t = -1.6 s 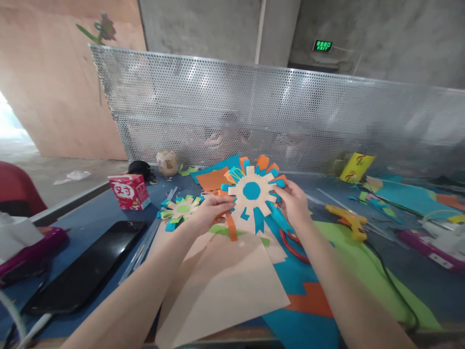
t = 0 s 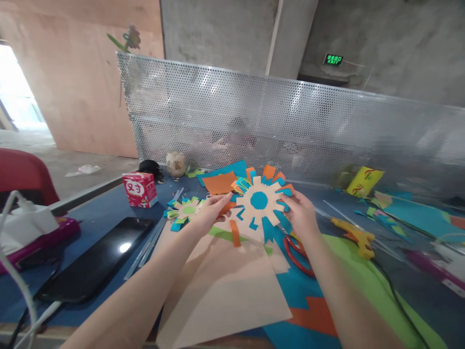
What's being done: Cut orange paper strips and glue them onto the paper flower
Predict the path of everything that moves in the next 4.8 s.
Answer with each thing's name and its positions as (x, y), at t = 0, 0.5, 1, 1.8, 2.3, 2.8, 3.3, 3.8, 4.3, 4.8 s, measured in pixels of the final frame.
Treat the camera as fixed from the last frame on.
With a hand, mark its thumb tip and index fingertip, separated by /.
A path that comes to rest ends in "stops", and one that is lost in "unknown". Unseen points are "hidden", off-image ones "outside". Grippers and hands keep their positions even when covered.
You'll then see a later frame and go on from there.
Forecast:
layered paper flower with blue center: (259, 201) (262, 198) (268, 194) (265, 196) (264, 196) (264, 195) (263, 196) stops
orange paper strip: (228, 205) (234, 198) (236, 195) (237, 196) (236, 197) (236, 197) (235, 197) (233, 198) (235, 201) (230, 198)
left hand: (232, 194)/(233, 202) (235, 204)/(232, 198) (231, 201)/(231, 196) (240, 206)/(239, 203) (241, 207)/(241, 206) (241, 209)/(240, 207) (241, 209)/(239, 208) (240, 208)/(238, 207) (241, 210)/(244, 208) (235, 200)/(240, 204)
right hand: (282, 195)/(281, 190) (285, 193)/(285, 190) (290, 193)/(291, 190) (287, 193)/(288, 190) stops

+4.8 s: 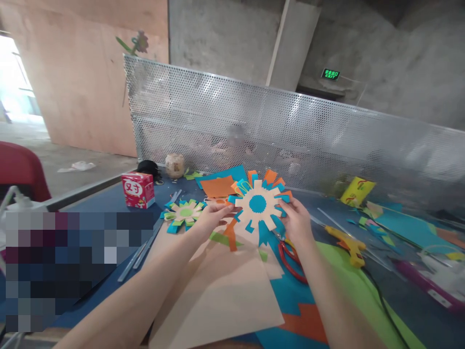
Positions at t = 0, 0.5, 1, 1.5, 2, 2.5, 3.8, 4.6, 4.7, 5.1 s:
layered paper flower with blue center: (257, 204) (256, 203) (257, 202) (260, 200) (242, 225) stops
orange paper strip: (228, 203) (228, 201) (228, 200) (232, 199) (202, 190) (223, 192) (236, 209) stops
yellow hot glue gun: (348, 242) (348, 242) (348, 242) (348, 242) (348, 242) hidden (261, 199) (261, 198) (261, 198) (265, 197)
left hand: (233, 204)/(237, 209) (229, 200)/(231, 205) (224, 195)/(234, 203) (238, 216)/(239, 212) (205, 193)/(206, 193) (221, 196)/(222, 200) (234, 210)/(234, 218) (232, 207)/(229, 218) stops
right hand: (280, 201)/(282, 196) (277, 202)/(279, 198) (279, 201)/(281, 197) (281, 202)/(281, 199) (304, 215)/(311, 213) unknown

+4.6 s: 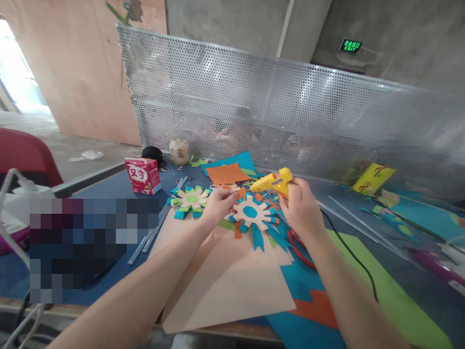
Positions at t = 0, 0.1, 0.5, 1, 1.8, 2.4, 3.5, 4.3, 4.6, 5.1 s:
orange paper strip: (242, 193) (241, 192) (242, 192) (241, 192) (241, 191) (242, 191) (240, 191) (243, 194) (250, 199) (251, 204)
yellow hot glue gun: (276, 181) (277, 181) (281, 180) (281, 181) (356, 232) (371, 246) stops
clear glue stick: hidden hidden hidden hidden (286, 205) (287, 199) hidden (348, 213) stops
left hand: (239, 193)/(236, 204) (238, 193)/(235, 204) (239, 193)/(237, 202) (239, 193)/(236, 203) (240, 192)/(238, 201) (240, 193)/(238, 200) (240, 193)/(237, 200) (241, 195)/(240, 202) (246, 201)/(244, 208) (252, 206)/(250, 212)
right hand: (283, 194)/(283, 185) (283, 194)/(283, 186) (285, 194)/(287, 184) (284, 194)/(286, 185) (343, 219)/(358, 225) (287, 214)/(290, 212) unknown

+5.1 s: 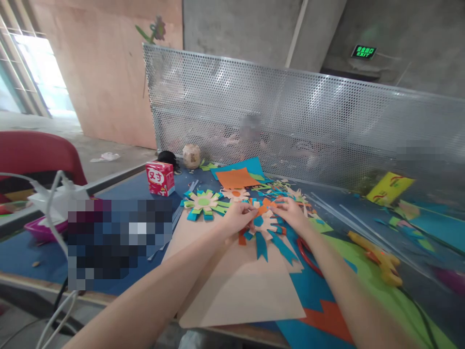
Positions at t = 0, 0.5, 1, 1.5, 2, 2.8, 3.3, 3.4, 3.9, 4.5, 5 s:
layered paper flower with blue center: (259, 220) (263, 217) (271, 209) (295, 202) (292, 209) (294, 208) (291, 209) stops
orange paper strip: (262, 208) (260, 207) (242, 183) (262, 202) (261, 202) (263, 198) (260, 201) (259, 201) (261, 200) (260, 203) (258, 205)
left hand: (262, 211)/(260, 217) (261, 207)/(257, 214) (240, 186)/(240, 191) (259, 204)/(260, 208) (266, 213)/(269, 214) (268, 213)/(271, 213) (269, 211)/(272, 212) (268, 211)/(270, 212) (270, 213)/(271, 212) stops
right hand: (270, 207)/(274, 202) (278, 201)/(278, 202) (286, 206)/(292, 191) (311, 198)/(316, 186) (307, 202)/(310, 183) (309, 202)/(311, 183) (307, 202)/(310, 183) stops

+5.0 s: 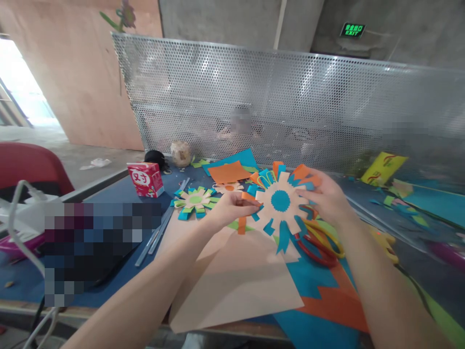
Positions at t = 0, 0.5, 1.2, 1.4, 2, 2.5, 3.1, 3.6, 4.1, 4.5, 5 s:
layered paper flower with blue center: (280, 201) (278, 202) (276, 202) (276, 202) (275, 202) (275, 201) (282, 190) (281, 184) (317, 167) (309, 173) (297, 184)
orange paper strip: (248, 198) (246, 200) (243, 199) (243, 199) (243, 199) (242, 199) (252, 192) (246, 180) (283, 146) (270, 161) (255, 183)
left hand: (260, 209)/(261, 205) (264, 212)/(258, 209) (261, 211)/(257, 209) (261, 211)/(256, 207) (262, 212)/(256, 204) (263, 211)/(257, 206) (246, 186)/(249, 186) (254, 193)/(255, 193) (259, 227)/(259, 232) (281, 298)/(312, 287) (280, 230)/(283, 220)
right hand: (296, 189)/(301, 169) (294, 190)/(300, 169) (293, 189)/(299, 168) (293, 189)/(299, 168) (293, 190)/(299, 168) (292, 189)/(299, 169) (300, 184)/(310, 170) (302, 181)/(310, 169) (334, 175)/(345, 171) (329, 176)/(337, 168) (318, 179)/(326, 167)

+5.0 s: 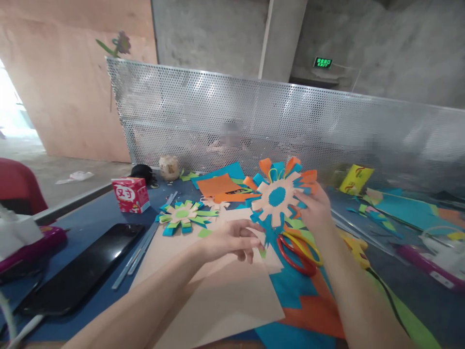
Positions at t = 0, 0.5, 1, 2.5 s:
layered paper flower with blue center: (277, 197) (276, 214) (272, 230) (249, 205)
orange paper strip: (240, 197) (227, 216) (223, 239) (222, 192)
left hand: (259, 242)/(265, 232) (233, 208)/(248, 201) (248, 228)/(255, 211) (230, 202)/(221, 198)
right hand: (294, 192)/(300, 181) (307, 203)/(299, 183) (305, 212)/(293, 191) (268, 207)/(267, 195)

